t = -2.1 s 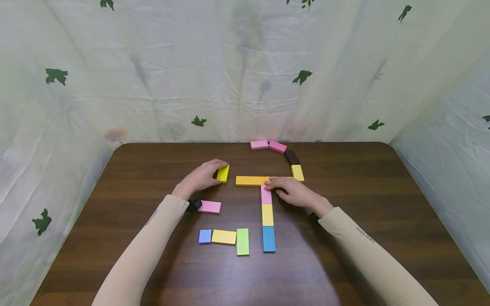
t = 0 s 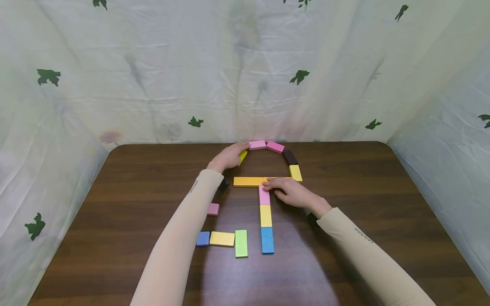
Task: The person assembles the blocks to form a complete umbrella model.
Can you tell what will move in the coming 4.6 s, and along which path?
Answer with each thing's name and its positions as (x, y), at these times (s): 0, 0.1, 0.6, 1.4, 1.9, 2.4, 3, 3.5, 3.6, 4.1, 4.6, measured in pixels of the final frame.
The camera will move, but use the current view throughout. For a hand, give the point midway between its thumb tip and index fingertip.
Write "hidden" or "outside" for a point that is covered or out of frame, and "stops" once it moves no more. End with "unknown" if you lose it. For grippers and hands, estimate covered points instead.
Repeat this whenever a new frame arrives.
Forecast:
left hand: (239, 149) (240, 149) (242, 151) (258, 152) (256, 152) (251, 151) (248, 148) (234, 158) (234, 159) (233, 158) (223, 162)

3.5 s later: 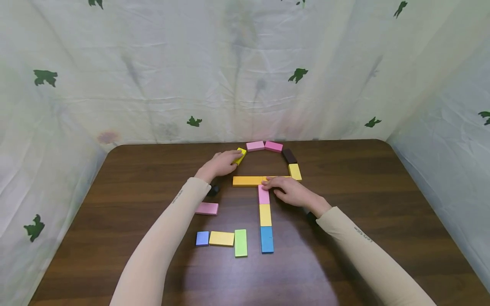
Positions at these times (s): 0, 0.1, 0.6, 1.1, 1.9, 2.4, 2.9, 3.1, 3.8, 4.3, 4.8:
light pink block: (207, 208) (207, 208) (207, 208) (207, 208) (207, 208) (208, 211) (208, 210) (208, 210) (211, 198) (217, 188) (223, 177)
left hand: (233, 158) (233, 159) (232, 157) (222, 161) (206, 202) (203, 212) (202, 211) (203, 210) (205, 198) (210, 186) (216, 176)

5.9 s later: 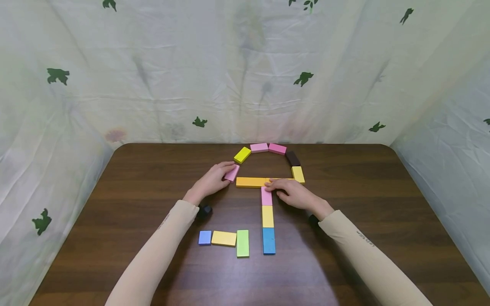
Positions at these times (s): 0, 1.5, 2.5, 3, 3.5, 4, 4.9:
left hand: (226, 173) (230, 170) (223, 174) (229, 172) (232, 169) (234, 166) (229, 169)

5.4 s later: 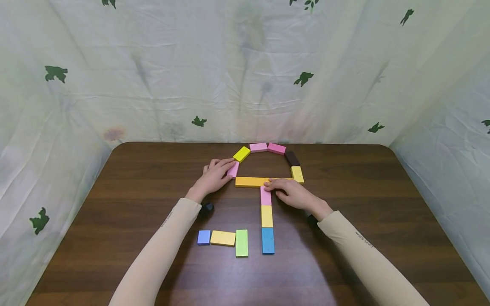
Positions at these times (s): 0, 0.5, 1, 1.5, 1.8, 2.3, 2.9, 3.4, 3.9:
light green block: (242, 243) (242, 243) (242, 243) (242, 243) (241, 244) (242, 249) (246, 261) (250, 264) (252, 265)
left hand: (228, 168) (228, 168) (223, 185) (230, 230) (234, 243) (236, 246) (239, 258) (243, 266) (246, 269)

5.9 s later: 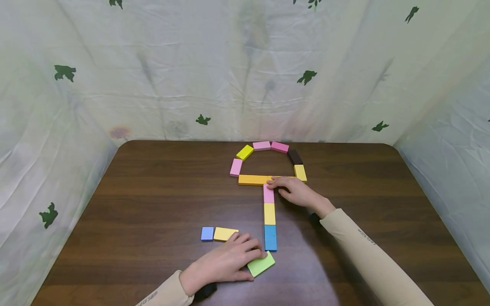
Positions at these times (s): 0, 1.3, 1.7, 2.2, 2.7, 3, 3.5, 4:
pale yellow block: (225, 234) (225, 234) (225, 234) (228, 236) (231, 244) (231, 253) (231, 265) (233, 267)
left hand: (253, 268) (238, 248) (226, 239) (225, 237) (228, 244) (226, 252) (226, 263) (230, 267)

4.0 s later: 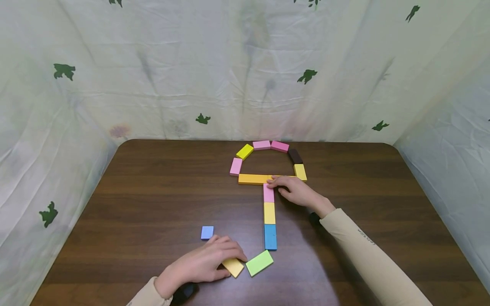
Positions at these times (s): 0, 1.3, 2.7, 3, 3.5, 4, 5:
small blue square block: (207, 232) (207, 232) (211, 237) (214, 241) (215, 247) stops
left hand: (230, 266) (232, 267) (209, 237) (213, 242) (213, 249) stops

